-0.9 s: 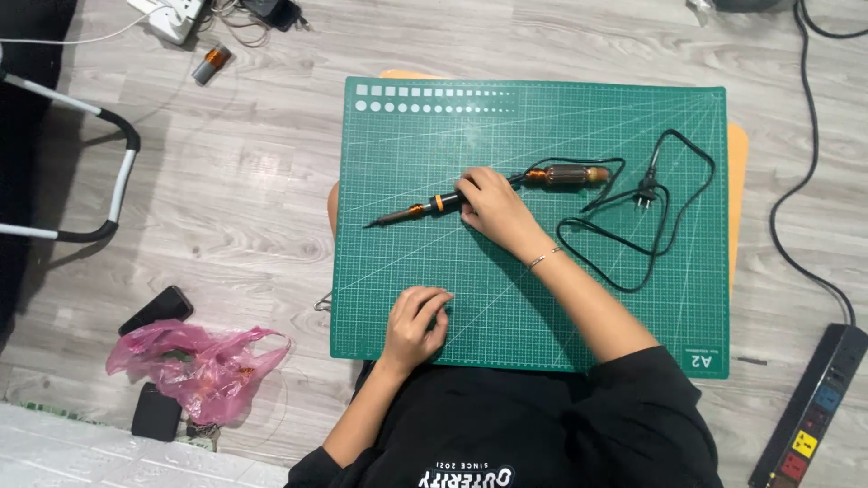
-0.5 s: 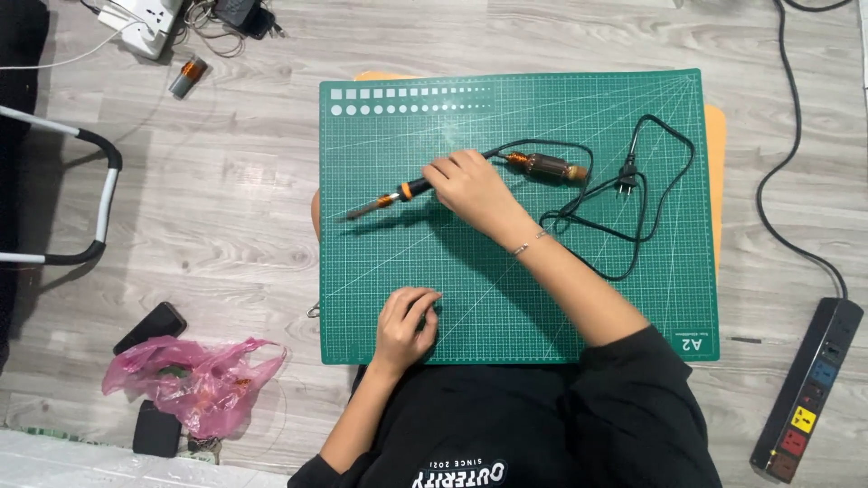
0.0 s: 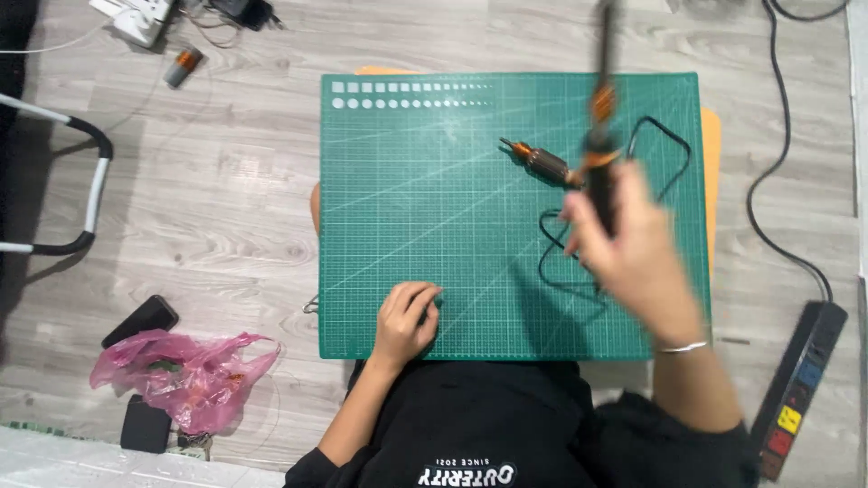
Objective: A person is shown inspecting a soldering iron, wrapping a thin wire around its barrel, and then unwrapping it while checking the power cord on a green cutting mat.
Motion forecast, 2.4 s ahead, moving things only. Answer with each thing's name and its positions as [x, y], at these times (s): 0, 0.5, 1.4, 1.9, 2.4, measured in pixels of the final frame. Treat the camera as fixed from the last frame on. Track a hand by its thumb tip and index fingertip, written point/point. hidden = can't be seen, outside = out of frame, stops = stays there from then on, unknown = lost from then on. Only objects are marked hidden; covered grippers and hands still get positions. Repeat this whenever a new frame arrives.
black and orange soldering iron: [601, 163] [457, 189] [526, 159] [523, 157] [518, 155]
right hand: [571, 203]/[581, 172] [459, 210]/[464, 182] [520, 178]/[532, 160] [517, 186]/[525, 161] [509, 187]/[530, 152]

